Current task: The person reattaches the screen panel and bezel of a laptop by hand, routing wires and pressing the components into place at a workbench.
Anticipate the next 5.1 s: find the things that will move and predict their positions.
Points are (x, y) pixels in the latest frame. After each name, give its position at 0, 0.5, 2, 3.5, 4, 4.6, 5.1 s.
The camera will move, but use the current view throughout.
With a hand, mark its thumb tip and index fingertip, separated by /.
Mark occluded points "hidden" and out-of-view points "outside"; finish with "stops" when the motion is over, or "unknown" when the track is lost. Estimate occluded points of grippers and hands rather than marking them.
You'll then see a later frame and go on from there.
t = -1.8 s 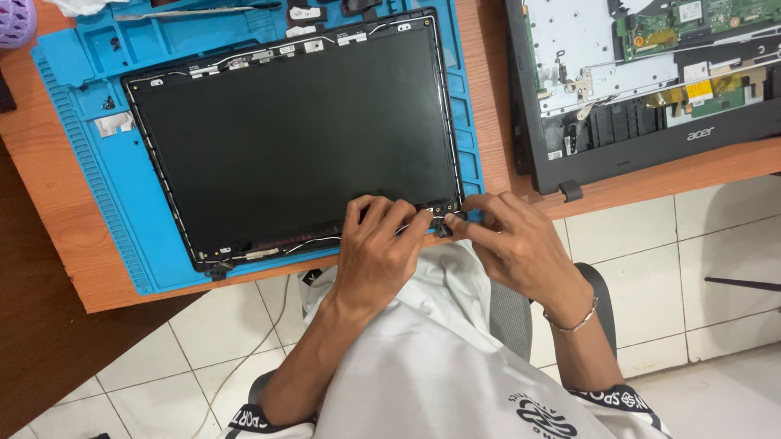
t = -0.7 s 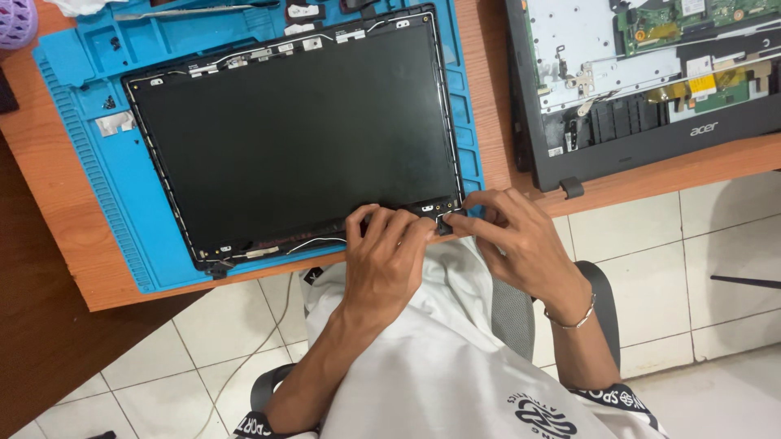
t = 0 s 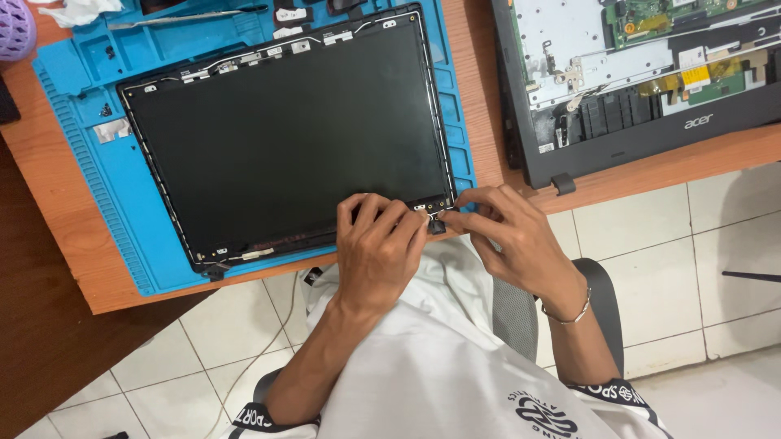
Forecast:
thin white antenna wire: (433, 218) (428, 235) (457, 231) (455, 232) (435, 224) (448, 217) (453, 227)
left hand: (424, 219)/(421, 219) (424, 249)/(420, 238) (406, 240)/(417, 221) (397, 233)/(424, 226) (387, 228)/(413, 217) (404, 232)/(433, 224) (391, 229)/(417, 218)
right hand: (472, 234)/(446, 217) (452, 231)/(461, 232) (443, 226)/(450, 219) (441, 227)/(444, 218) (443, 237)/(440, 223) (446, 221)/(450, 212) (442, 228)/(450, 222)

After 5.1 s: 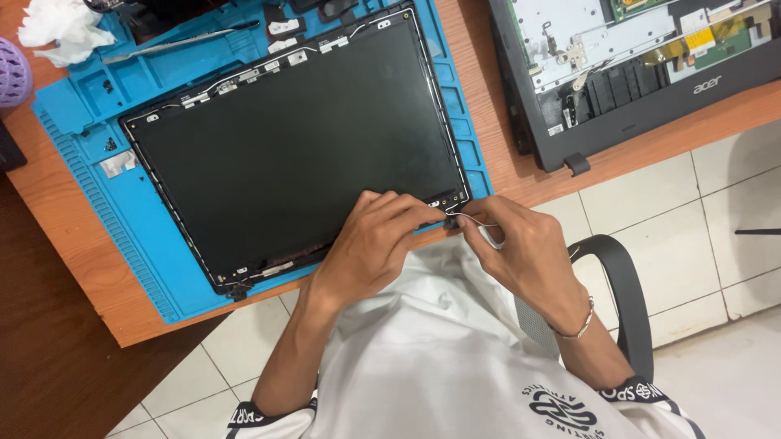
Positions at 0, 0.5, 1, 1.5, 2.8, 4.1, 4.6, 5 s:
thin white antenna wire: (473, 221) (475, 215) (460, 209) (452, 212) (450, 208) (449, 232) stops
left hand: (412, 229)/(436, 215) (417, 229)/(446, 217) (429, 230)/(443, 221) (403, 224)/(433, 214) (410, 220)/(432, 212) (406, 218)/(428, 214) (421, 223)/(430, 218) (424, 225)/(435, 221)
right hand: (462, 223)/(470, 216) (466, 214)/(473, 214) (459, 222)/(460, 214) (467, 226)/(456, 215) (457, 218)/(456, 214) (457, 248)/(456, 240) (451, 246)/(452, 231) (455, 242)/(452, 227)

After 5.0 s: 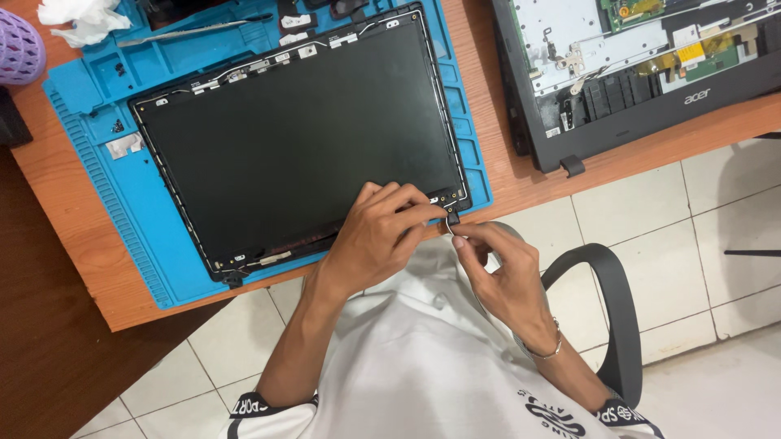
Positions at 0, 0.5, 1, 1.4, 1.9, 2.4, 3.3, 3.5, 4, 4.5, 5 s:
black laptop screen panel in lid: (301, 144) (301, 144) (301, 144) (301, 144) (301, 144) (318, 167) (296, 161) stops
thin white antenna wire: (450, 229) (445, 231) (444, 233) (431, 245) stops
thin black display cable: hidden hidden hidden hidden hidden hidden (240, 299) (234, 307) (231, 306) (220, 307) (220, 307)
left hand: (428, 223)/(438, 220) (429, 223)/(439, 220) (419, 214)/(433, 210) (408, 218)/(420, 210) (323, 220)/(329, 212) (179, 265)/(185, 250) (237, 304)/(230, 299) (234, 313)/(230, 303) (235, 314)/(227, 305) (233, 314)/(224, 311) (237, 316)/(229, 313)
right hand: (457, 241)/(455, 226) (455, 245)/(450, 232) (448, 248)/(447, 237) (459, 235)/(467, 233) (468, 191)/(472, 177) (437, 204)/(458, 149) (263, 269)/(244, 254) (259, 268)/(243, 254) (262, 270)/(236, 269) (256, 287)/(217, 285) (255, 287)/(215, 288)

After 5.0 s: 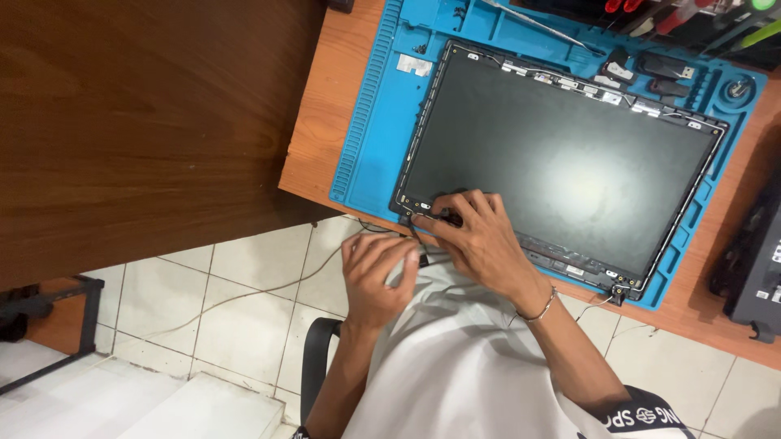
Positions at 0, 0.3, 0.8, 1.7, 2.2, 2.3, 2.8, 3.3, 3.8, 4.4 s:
left hand: (414, 251)/(413, 244) (412, 236)/(403, 232) (409, 204)/(403, 185) (452, 159)/(432, 115) (447, 151)/(433, 109) (444, 152)/(432, 111) (446, 150)/(438, 115) (464, 133)/(462, 111) (545, 137)/(536, 141) (718, 229)/(717, 210)
right hand: (441, 239)/(416, 217) (450, 243)/(418, 228) (484, 239)/(472, 215) (660, 224)/(707, 195) (673, 221)/(719, 190) (676, 218)/(722, 190) (681, 215)/(723, 188) (706, 212)/(745, 191) (757, 232)/(750, 229) outside

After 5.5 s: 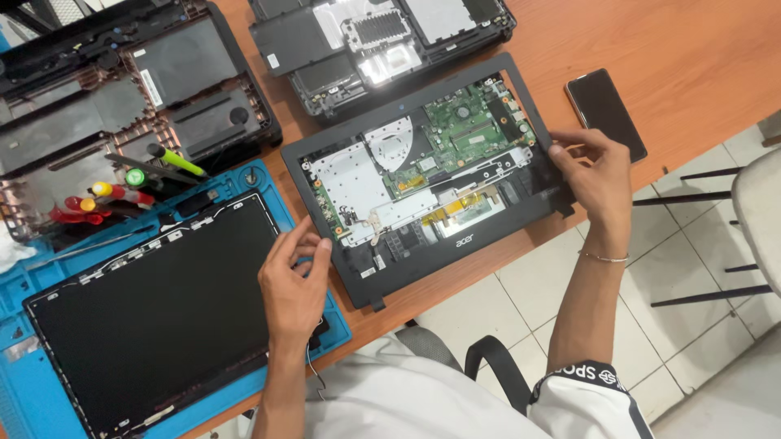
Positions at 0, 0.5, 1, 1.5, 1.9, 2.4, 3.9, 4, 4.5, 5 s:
black laptop screen panel in lid: (168, 320) (168, 320) (168, 320) (168, 320) (168, 320) (168, 320) (164, 296) (163, 296) (145, 303) (148, 304)
black Acer screen bezel: (430, 180) (379, 200) (211, 298) (170, 307) (159, 288) (160, 283) (175, 290) (175, 290) (161, 294) (164, 295)
left hand: (327, 241)/(311, 218) (246, 262)/(232, 237) (68, 397)/(60, 382) (50, 386)/(41, 370) (49, 362)/(36, 344) (59, 359)/(42, 344) (75, 355)/(65, 345) (68, 357)/(62, 347) (26, 375)/(58, 362) (25, 369)/(57, 380)
right hand: (552, 151)/(552, 133) (517, 164)/(518, 150) (359, 245)/(360, 223) (295, 264)/(292, 242) (281, 255)/(274, 228) (281, 256)/(273, 229) (284, 254)/(287, 226) (286, 250)/(289, 223) (283, 237)/(278, 232) (289, 232)/(293, 235)

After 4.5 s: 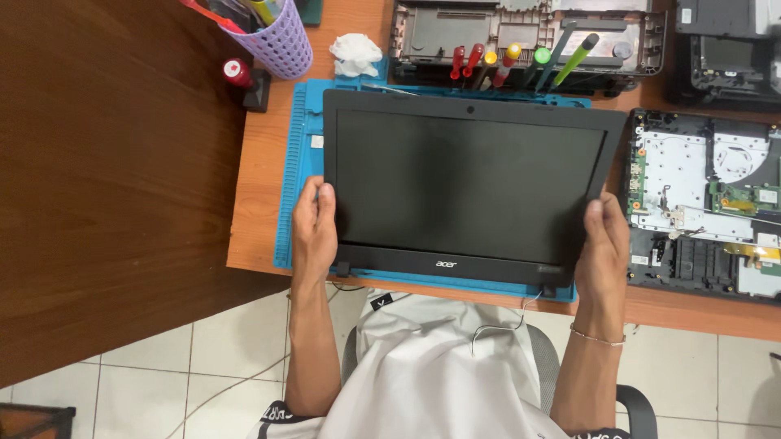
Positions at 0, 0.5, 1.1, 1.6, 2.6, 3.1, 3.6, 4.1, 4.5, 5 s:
black laptop screen panel in lid: (461, 185) (464, 186) (465, 189) (463, 186) (465, 185) (469, 179) (468, 175) (465, 174) (467, 174) (484, 179)
black Acer screen bezel: (461, 185) (464, 187) (468, 189) (468, 187) (481, 185) (488, 179) (488, 175) (484, 174) (486, 175) (507, 182)
left hand: (326, 183)/(337, 188) (328, 178)/(334, 201) (321, 181)/(334, 167) (359, 142)/(336, 102) (615, 142)/(577, 139) (701, 154)/(679, 135) (761, 161)/(705, 152) (737, 172)/(705, 145) (712, 161)/(686, 137) (697, 163)/(710, 106)
right hand: (594, 202)/(579, 193) (601, 200)/(592, 204) (645, 190)/(618, 193) (647, 192)/(617, 198) (650, 199)/(618, 194) (651, 201)/(620, 191) (652, 199)/(620, 192) (649, 194)/(624, 186) (661, 183)/(632, 180) (747, 150)/(709, 141)

